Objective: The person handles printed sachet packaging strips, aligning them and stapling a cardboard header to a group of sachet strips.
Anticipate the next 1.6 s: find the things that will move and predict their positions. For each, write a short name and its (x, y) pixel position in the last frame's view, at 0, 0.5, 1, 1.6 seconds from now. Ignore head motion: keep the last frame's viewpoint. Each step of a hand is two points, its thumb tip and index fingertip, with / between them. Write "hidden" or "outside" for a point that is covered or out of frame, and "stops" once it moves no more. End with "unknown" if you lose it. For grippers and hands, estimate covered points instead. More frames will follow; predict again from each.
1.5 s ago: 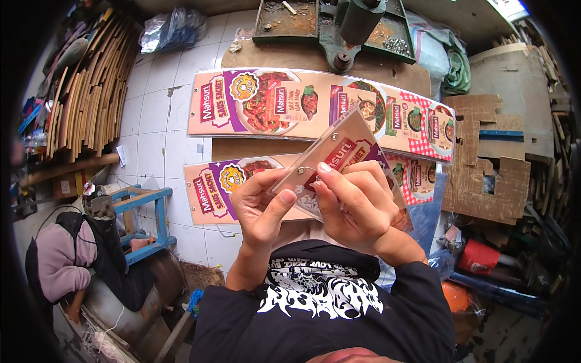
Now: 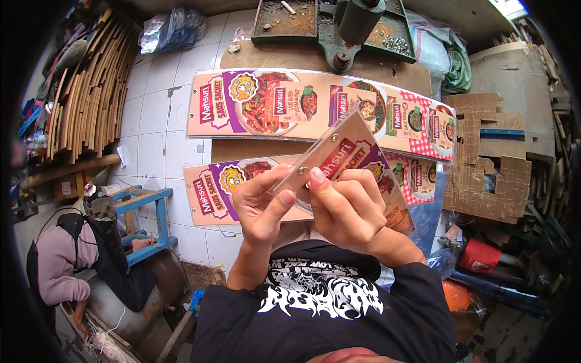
small metal wire hook: (307, 171) (321, 172) (332, 171) (313, 170)
left hand: (287, 197)/(285, 169) (287, 201)/(288, 174) (284, 190)/(284, 150) (286, 192)/(291, 152)
right hand: (320, 187)/(316, 170) (324, 183)/(330, 169) (331, 181)/(344, 172) (325, 195)/(320, 179)

